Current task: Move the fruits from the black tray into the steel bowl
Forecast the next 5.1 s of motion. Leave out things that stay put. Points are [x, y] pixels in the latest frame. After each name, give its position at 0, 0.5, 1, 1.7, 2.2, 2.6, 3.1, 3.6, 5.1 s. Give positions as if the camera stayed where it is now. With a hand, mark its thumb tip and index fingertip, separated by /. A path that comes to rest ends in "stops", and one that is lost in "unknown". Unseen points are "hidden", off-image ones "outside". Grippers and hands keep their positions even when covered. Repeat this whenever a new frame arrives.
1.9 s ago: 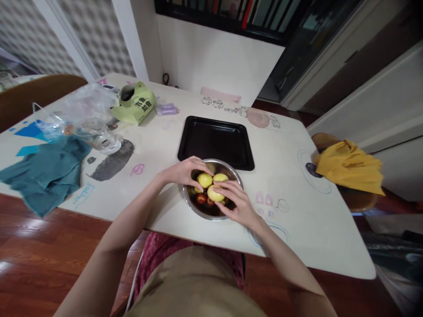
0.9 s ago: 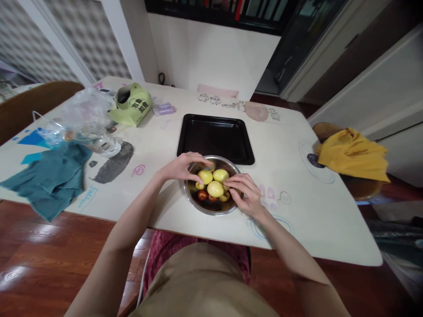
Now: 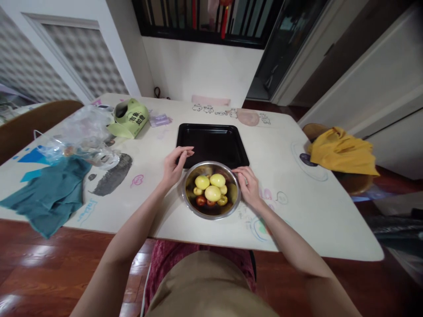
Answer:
steel bowl: [211, 190] [211, 190] [211, 190] [210, 187] [209, 183] [213, 172] [213, 150] [214, 144] [206, 196]
yellow lemon: [202, 181] [202, 181] [202, 181] [197, 180] [193, 173] [197, 160] hidden hidden [195, 154]
pale yellow lemon: [213, 193] [213, 193] [213, 193] [207, 186] [203, 180] [205, 164] hidden hidden [206, 157]
yellow lemon: [217, 180] [217, 180] [217, 180] [213, 176] [213, 171] [212, 158] hidden hidden [207, 145]
left hand: [187, 152]/[193, 150] [195, 159]/[199, 158] [206, 184]/[215, 171] [201, 172]/[210, 164] [201, 176]/[211, 166] [205, 162]/[213, 156] [205, 147]/[207, 147] [202, 149]/[207, 145] [196, 159]/[194, 144]
right hand: [239, 174]/[231, 174] [236, 179]/[226, 179] [231, 203]/[227, 192] [227, 200]/[221, 205] [228, 189]/[222, 195] [228, 163]/[226, 173] [222, 131]/[226, 141] [214, 122]/[225, 131] [210, 226]/[211, 221]

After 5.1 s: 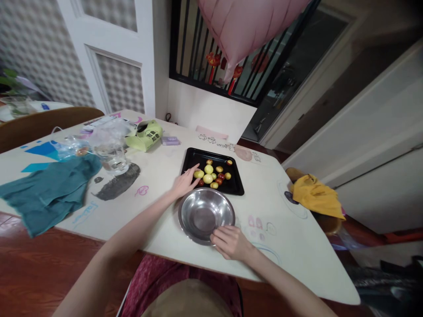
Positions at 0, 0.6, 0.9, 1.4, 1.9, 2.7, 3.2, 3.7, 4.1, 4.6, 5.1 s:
steel bowl: [206, 216] [207, 221] [207, 221] [207, 221] [215, 213] stops
yellow-green jujube: [227, 176] [227, 177] [229, 177] [213, 211] [217, 205] stops
yellow jujube with brown patches: [229, 162] [229, 162] [229, 162] [229, 162] [229, 162] [229, 162] [229, 163] [230, 169] [228, 198] [224, 209] [225, 212]
left hand: [200, 179]/[200, 166] [188, 166]/[189, 177] [185, 165]/[178, 182] [191, 171]/[181, 187] [204, 186]/[207, 191] [203, 191]/[210, 195] stops
right hand: [209, 245]/[209, 241] [226, 177]/[223, 173] [226, 182]/[223, 176] [216, 216]/[210, 213] [220, 210]/[213, 206] [232, 173]/[227, 166] [231, 170]/[225, 162] [232, 173]/[224, 168] [228, 204]/[221, 203] [226, 214]/[221, 218] [228, 204]/[223, 206]

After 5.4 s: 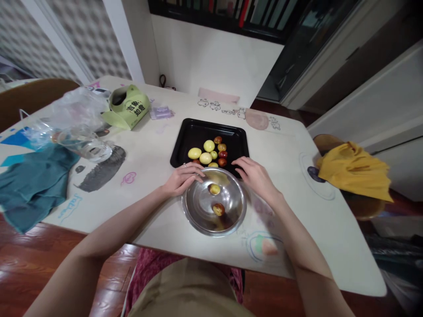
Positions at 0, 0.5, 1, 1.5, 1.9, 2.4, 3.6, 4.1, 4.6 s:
red-brown jujube: [222, 162] [222, 163] [227, 166] [228, 166] [229, 165] [213, 184] [205, 190] stops
dark red jujube: [196, 162] [196, 162] [196, 162] [196, 162] [196, 162] [196, 162] [195, 161] [192, 162] [183, 161]
left hand: [195, 178]/[204, 183] [195, 178]/[204, 183] [195, 178]/[204, 183] [195, 178]/[204, 183] [195, 178]/[204, 183] [196, 179]/[204, 184] [199, 177]/[203, 166] [195, 173]/[200, 169] [191, 162]/[194, 160]
right hand: [237, 169]/[229, 166] [230, 170]/[218, 160] [228, 169]/[224, 164] [228, 170]/[227, 164] [228, 169]/[227, 163] [212, 189]/[208, 181] [243, 178]/[237, 179] [246, 189]/[238, 190] [246, 190]/[237, 191]

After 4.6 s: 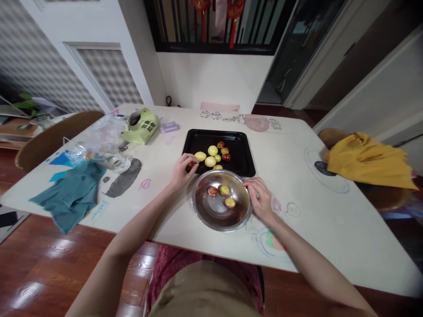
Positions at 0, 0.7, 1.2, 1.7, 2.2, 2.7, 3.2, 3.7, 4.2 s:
dark red jujube: [190, 166] [206, 180] [210, 188] [212, 200] stops
left hand: [197, 165]/[200, 164] [212, 185]/[212, 180] [214, 194]/[224, 181] [216, 211]/[223, 204] [214, 209]/[218, 207] [213, 185]/[215, 188] [206, 183]/[211, 188] stops
right hand: [249, 186]/[241, 188] [250, 186]/[241, 189] [247, 191]/[237, 193] [246, 193]/[234, 194] [247, 192]/[235, 194] [254, 181]/[243, 177] [232, 158]/[224, 153] [232, 164]/[227, 163] [230, 164]/[226, 160]

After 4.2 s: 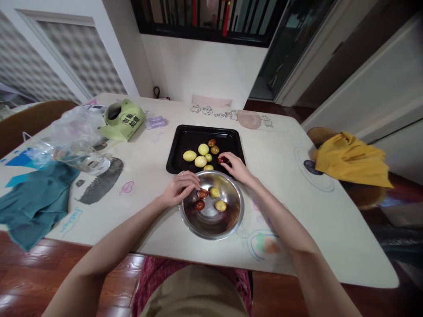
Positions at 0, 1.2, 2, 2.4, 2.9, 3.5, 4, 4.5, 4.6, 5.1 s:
red and yellow jujube: [222, 160] [222, 170] [210, 201] stops
brown-speckled yellow jujube: [215, 150] [215, 150] [215, 150] [215, 150] [215, 150] [216, 158] [219, 159] [220, 159] [221, 160] [221, 192]
right hand: [221, 163]/[217, 159] [219, 176]/[213, 170] [215, 202]/[204, 208] [211, 202]/[205, 201] [222, 158]/[216, 144] [219, 161]/[211, 154] [218, 161]/[215, 156] [220, 164]/[213, 157] [222, 165]/[215, 157] [225, 197]/[215, 196]

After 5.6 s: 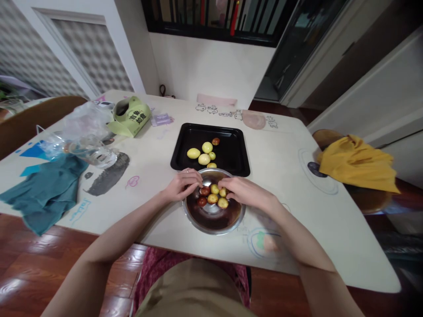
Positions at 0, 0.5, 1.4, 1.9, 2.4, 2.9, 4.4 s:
yellow-green jujube: [211, 166] [211, 166] [228, 165] [228, 166] [210, 211] [207, 215] [209, 215]
left hand: [199, 186]/[203, 190] [199, 185]/[204, 190] [199, 185]/[203, 190] [199, 185]/[203, 190] [199, 185]/[203, 191] [199, 185]/[203, 191] [223, 143]/[222, 138]
right hand: [228, 195]/[221, 195] [223, 172]/[216, 171] [226, 166]/[218, 164] [226, 173]/[221, 169] [212, 212]/[205, 214] [210, 213]/[204, 219] [241, 190]/[231, 190]

